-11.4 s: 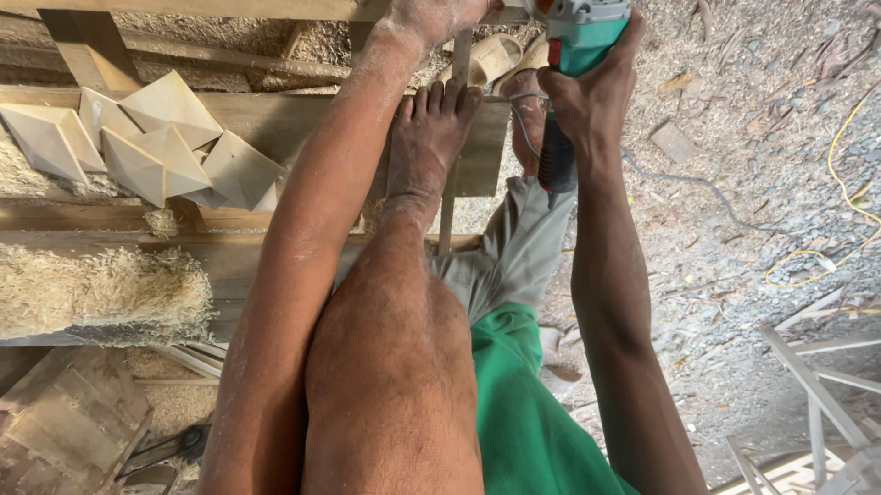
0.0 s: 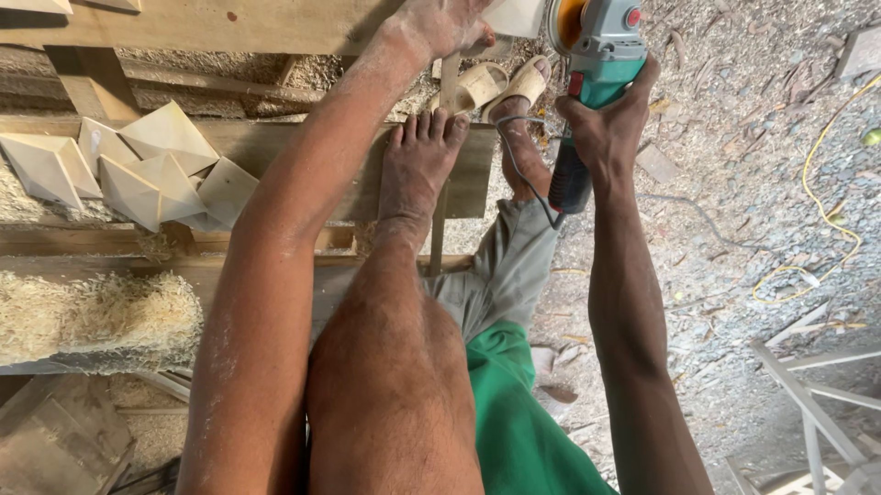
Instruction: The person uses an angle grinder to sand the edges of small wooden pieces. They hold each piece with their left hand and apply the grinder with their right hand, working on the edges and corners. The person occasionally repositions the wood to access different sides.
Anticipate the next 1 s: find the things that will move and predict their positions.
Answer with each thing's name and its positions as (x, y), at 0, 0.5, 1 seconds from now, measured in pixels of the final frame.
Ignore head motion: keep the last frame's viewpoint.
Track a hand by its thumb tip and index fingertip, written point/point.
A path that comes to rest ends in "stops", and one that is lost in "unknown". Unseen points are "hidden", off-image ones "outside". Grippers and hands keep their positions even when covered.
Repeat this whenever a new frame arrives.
teal angle grinder: (596, 96) (579, 91) (573, 93)
left hand: (488, 31)/(491, 23) (482, 26)/(476, 11) unknown
right hand: (564, 102)/(626, 57) (549, 99)/(610, 43) (546, 100)/(603, 49)

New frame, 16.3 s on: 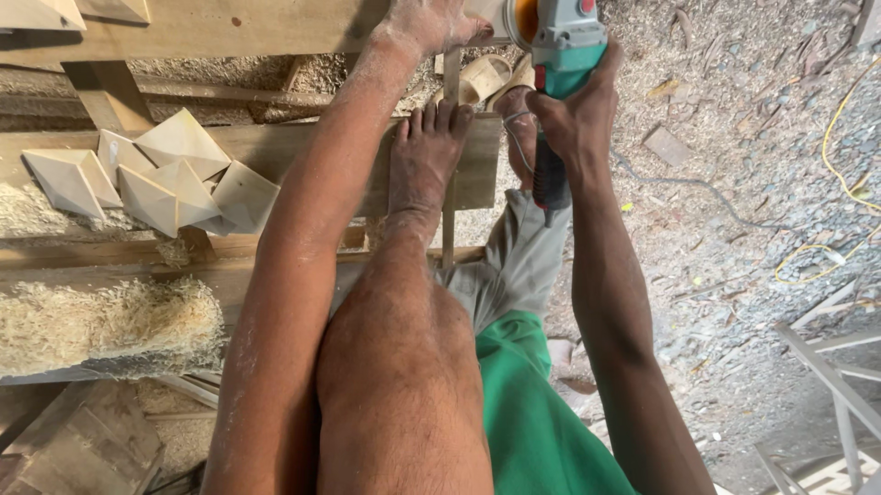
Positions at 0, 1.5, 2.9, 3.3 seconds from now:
teal angle grinder: (562, 85) (614, 257) (596, 228) (604, 218)
pyramid-shaped wooden piece: hidden (490, 153) (495, 133) (487, 52)
right hand: (536, 96)/(589, 47) (615, 262)/(606, 235) (611, 230)/(597, 204) (608, 226)/(593, 201)

